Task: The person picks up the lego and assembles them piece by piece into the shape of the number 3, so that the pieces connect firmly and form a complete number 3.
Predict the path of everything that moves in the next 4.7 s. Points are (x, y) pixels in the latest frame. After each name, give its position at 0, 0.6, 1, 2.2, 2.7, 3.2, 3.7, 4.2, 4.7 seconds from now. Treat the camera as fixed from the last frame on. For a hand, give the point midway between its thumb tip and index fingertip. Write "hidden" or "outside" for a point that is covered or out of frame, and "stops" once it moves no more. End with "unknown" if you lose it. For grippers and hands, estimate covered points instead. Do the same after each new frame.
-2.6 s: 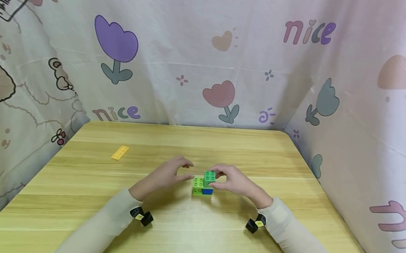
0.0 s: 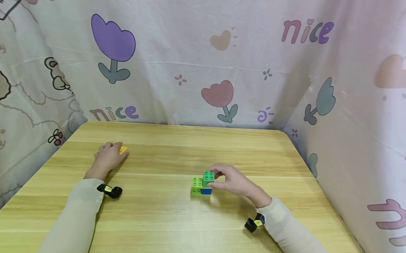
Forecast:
flat yellow lego plate: (122, 150) (122, 149) (124, 148) (138, 141) (155, 144) (171, 149) (182, 152) (194, 162) (202, 169)
left hand: (119, 147) (118, 149) (118, 148) (136, 140) (155, 144) (172, 149) (184, 155) (196, 165) (204, 172)

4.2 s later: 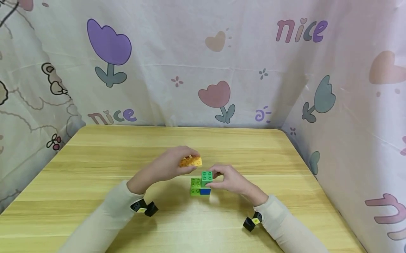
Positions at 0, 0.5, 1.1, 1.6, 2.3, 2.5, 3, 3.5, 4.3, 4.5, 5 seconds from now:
flat yellow lego plate: (192, 162) (199, 168) (203, 172) stops
left hand: (193, 164) (202, 172) (206, 177) (205, 178) (205, 181) (205, 181) (204, 181) (205, 181) (189, 185) stops

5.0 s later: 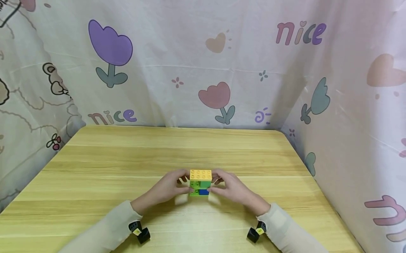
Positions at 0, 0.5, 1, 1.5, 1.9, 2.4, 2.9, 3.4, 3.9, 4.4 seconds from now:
flat yellow lego plate: (200, 174) (200, 175) (201, 165) (201, 156) (201, 151) (202, 148) (200, 149) (199, 151) (198, 153) (197, 155)
green and blue lego stack: (200, 188) (200, 188) (201, 184) (203, 175) (203, 169) (203, 164) (202, 165) (200, 167) stops
left hand: (189, 187) (190, 187) (190, 181) (190, 172) (191, 166) (191, 162) (190, 163) (191, 166) stops
right hand: (204, 185) (204, 185) (204, 178) (205, 168) (207, 162) (205, 159) (203, 160) (202, 162) stops

